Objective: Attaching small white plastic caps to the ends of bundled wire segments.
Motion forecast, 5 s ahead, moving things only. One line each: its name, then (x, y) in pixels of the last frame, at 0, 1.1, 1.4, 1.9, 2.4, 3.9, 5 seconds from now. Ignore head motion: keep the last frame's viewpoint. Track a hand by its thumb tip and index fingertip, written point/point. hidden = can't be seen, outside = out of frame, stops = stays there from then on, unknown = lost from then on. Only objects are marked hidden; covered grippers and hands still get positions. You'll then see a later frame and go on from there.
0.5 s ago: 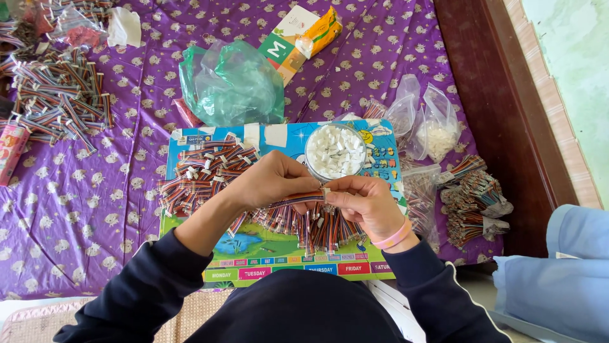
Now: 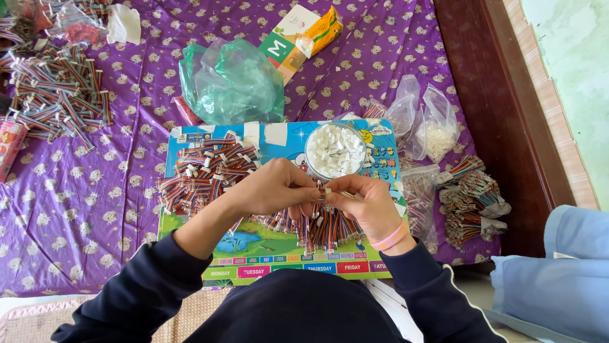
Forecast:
multicolored wire segment with white cap: hidden hidden hidden (336, 192) (327, 181) (314, 209) (263, 188)
handful of small white plastic caps: hidden hidden hidden hidden hidden (349, 209) (362, 209)
left hand: (316, 194)/(322, 202) (282, 190)/(283, 188) (324, 205)/(320, 208) (341, 205)/(339, 213) (336, 187)/(340, 195) (312, 209)/(317, 211) (267, 188)/(271, 192)
right hand: (327, 196)/(326, 188) (343, 226)/(354, 237) (338, 224)/(346, 222) (338, 193)/(339, 199) (326, 205)/(328, 212) (337, 194)/(330, 190) (356, 204)/(351, 196)

